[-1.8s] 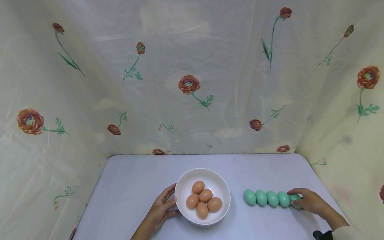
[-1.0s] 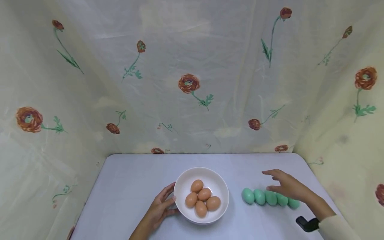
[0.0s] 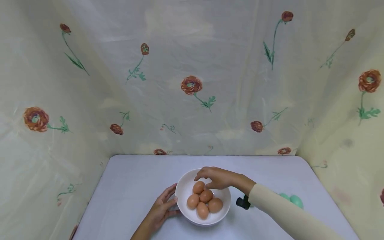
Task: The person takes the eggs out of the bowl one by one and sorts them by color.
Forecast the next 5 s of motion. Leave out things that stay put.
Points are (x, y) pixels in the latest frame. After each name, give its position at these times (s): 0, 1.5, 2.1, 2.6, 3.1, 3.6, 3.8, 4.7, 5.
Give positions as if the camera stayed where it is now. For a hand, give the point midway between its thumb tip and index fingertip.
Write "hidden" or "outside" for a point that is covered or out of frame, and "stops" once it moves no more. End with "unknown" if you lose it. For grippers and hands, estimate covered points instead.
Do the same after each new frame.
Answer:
brown egg: (199, 187) (195, 191) (195, 191) (203, 189) (223, 184) (251, 195) (260, 205) (264, 224) (261, 223)
right hand: (207, 180) (201, 193) (202, 193) (207, 187) (225, 182) (250, 193) (257, 202) (262, 218) (259, 218)

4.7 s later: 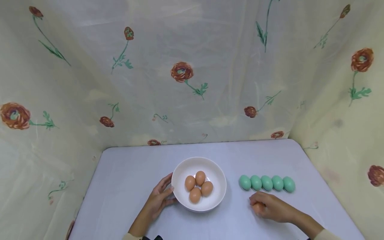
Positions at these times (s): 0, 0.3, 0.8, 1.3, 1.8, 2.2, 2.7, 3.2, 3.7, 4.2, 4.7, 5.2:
brown egg: (190, 183) (190, 183) (190, 183) (190, 183) (190, 183) (190, 183) (183, 187) (184, 188) (196, 180) (232, 176) (263, 193) (271, 203)
right hand: (257, 201) (253, 201) (254, 194) (222, 176) (198, 179) (195, 179) (193, 186) (194, 184) (202, 175) (233, 171) (261, 188) (267, 197)

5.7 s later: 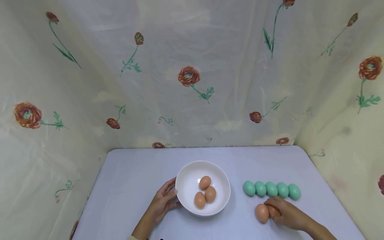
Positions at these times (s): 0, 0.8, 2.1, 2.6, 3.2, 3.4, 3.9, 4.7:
brown egg: (205, 182) (205, 182) (203, 185) (200, 187) (199, 186) (199, 185) (206, 182) (276, 194)
right hand: (269, 205) (245, 185) (204, 179) (201, 181) (200, 183) (200, 182) (210, 177) (271, 189)

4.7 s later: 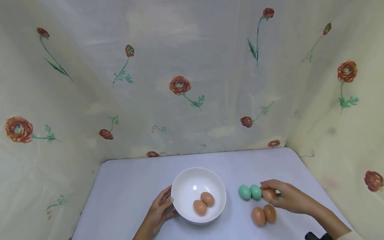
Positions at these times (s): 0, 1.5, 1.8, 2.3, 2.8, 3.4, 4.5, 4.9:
brown egg: (269, 195) (279, 213) (280, 214) (279, 217) stops
right hand: (265, 190) (277, 208) (278, 205) (262, 193) (230, 184) (209, 187) (203, 198) (203, 200)

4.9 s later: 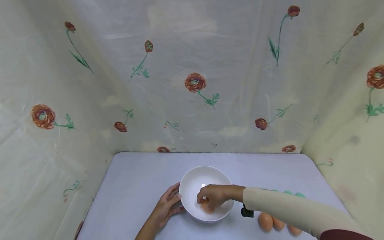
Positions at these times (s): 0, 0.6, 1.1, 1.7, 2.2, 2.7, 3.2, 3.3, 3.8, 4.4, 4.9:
brown egg: (206, 205) (205, 205) (207, 201) (241, 195) (285, 204) (310, 219) (305, 221) (303, 221) (300, 222) stops
right hand: (211, 200) (211, 201) (210, 198) (240, 191) (281, 198) (305, 211) (300, 213) (298, 212) (295, 213) (295, 212) (270, 198)

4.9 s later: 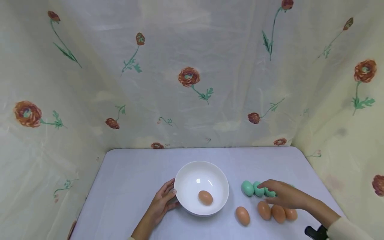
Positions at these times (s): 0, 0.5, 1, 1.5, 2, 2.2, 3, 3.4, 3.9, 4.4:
brown egg: (205, 197) (205, 197) (205, 197) (205, 197) (204, 195) (208, 192) (273, 186) (303, 204) (306, 212) (303, 212)
right hand: (262, 191) (225, 185) (212, 190) (208, 191) (208, 190) (211, 188) (267, 182) (294, 197) (298, 204) (294, 206)

